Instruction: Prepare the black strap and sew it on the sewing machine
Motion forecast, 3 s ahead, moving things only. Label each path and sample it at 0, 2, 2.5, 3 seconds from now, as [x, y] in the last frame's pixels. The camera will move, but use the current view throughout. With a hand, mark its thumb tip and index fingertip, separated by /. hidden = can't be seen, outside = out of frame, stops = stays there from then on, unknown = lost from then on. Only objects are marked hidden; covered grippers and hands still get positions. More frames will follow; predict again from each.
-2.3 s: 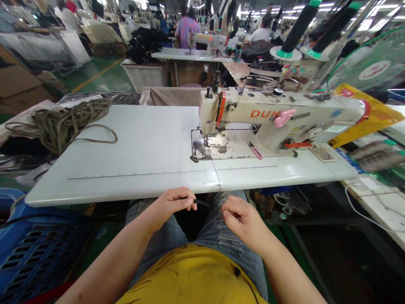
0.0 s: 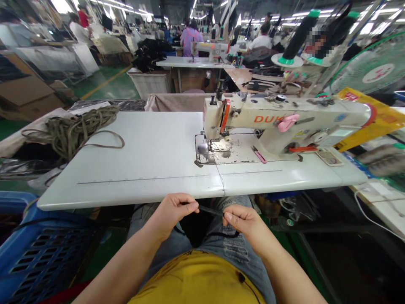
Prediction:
black strap: [211, 211] [206, 193] [209, 194] [215, 196]
right hand: [224, 212]/[227, 226] [289, 218]/[284, 224] [287, 219]/[283, 226] [287, 216]/[285, 222]

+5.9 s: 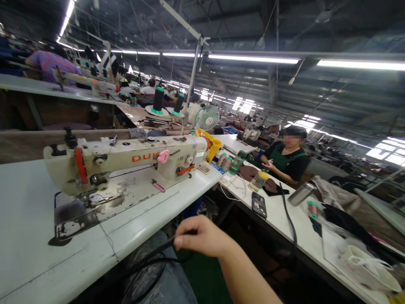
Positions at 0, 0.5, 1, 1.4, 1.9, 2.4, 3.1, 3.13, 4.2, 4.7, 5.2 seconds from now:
black strap: [149, 258] [81, 285] [146, 274] [152, 266] [155, 264] [154, 265] [148, 266] [147, 262] [136, 264] [138, 262] [139, 262]
right hand: [175, 246]/[178, 246] [220, 200]/[223, 204] [184, 223]/[185, 230] [166, 241]/[171, 243] [176, 231]/[179, 233] [179, 229]/[182, 230] [146, 260]/[145, 255] [149, 250]/[147, 246] [160, 269]/[165, 283] [163, 269]/[169, 282] [164, 268]/[169, 280]

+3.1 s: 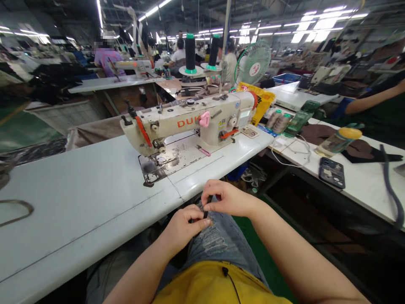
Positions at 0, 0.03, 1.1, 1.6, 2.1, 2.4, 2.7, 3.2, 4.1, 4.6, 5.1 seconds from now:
black strap: [206, 211] [205, 208] [197, 208] [198, 207] [199, 207] [200, 209] [196, 203] [197, 202] [199, 206] [199, 206] [193, 206]
left hand: [212, 217]/[207, 225] [211, 216]/[207, 224] [173, 191]/[172, 191] [176, 191]/[175, 192] [176, 191]/[176, 192] [170, 192]/[169, 193] [157, 189]/[156, 189] [157, 188]/[155, 190] [164, 191]/[163, 188] [165, 191]/[150, 182] [138, 192]/[138, 196]
right hand: [204, 207]/[203, 203] [205, 200]/[203, 197] [216, 215]/[221, 226] [218, 216]/[224, 225] [220, 215]/[224, 224] [223, 218]/[229, 226] [237, 212]/[244, 221] [239, 211]/[245, 220] [243, 215]/[247, 225] [244, 215]/[245, 222] [243, 208]/[242, 206]

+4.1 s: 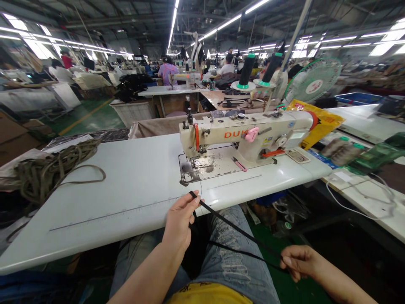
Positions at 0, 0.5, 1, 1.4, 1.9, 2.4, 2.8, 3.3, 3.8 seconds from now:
black strap: [229, 223] [228, 223] [221, 221] [219, 223] [217, 226] [220, 226] [243, 240] [248, 233] [248, 235]
left hand: [201, 196]/[197, 192] [202, 197]/[187, 184] [178, 190]/[177, 193] [170, 192]/[167, 203] [164, 199]/[157, 213] unknown
right hand: [281, 255]/[282, 269] [281, 255]/[278, 263] [278, 245]/[275, 241] [281, 249]/[282, 242] [284, 245]/[285, 238] [279, 260]/[277, 261] [264, 229]/[262, 225] [262, 218]/[263, 217] [263, 217]/[264, 217]

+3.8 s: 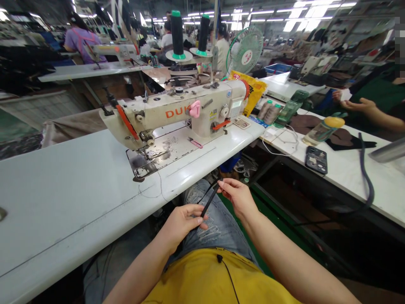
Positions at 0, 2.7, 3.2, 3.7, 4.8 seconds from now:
black strap: [209, 201] hidden hidden [198, 205] [203, 195]

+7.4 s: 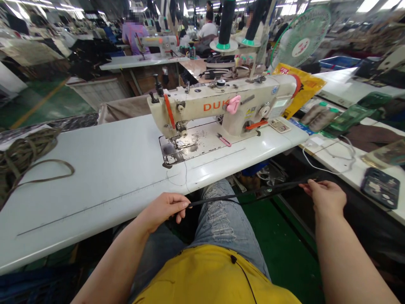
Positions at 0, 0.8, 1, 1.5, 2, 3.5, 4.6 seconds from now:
black strap: [244, 194] [220, 211] [224, 211] [223, 203] [213, 201] [218, 198] [213, 194]
left hand: [191, 203]/[190, 208] [219, 229]/[218, 226] [223, 232]/[221, 227] [224, 216]/[223, 220] [206, 180]/[205, 181] [202, 177]/[200, 178] [176, 174]/[173, 174]
right hand: [306, 181]/[312, 182] [227, 195]/[229, 198] [228, 194]/[230, 195] [224, 185]/[224, 183] [221, 214]/[220, 220] [235, 211]/[235, 219] [260, 215]/[257, 215]

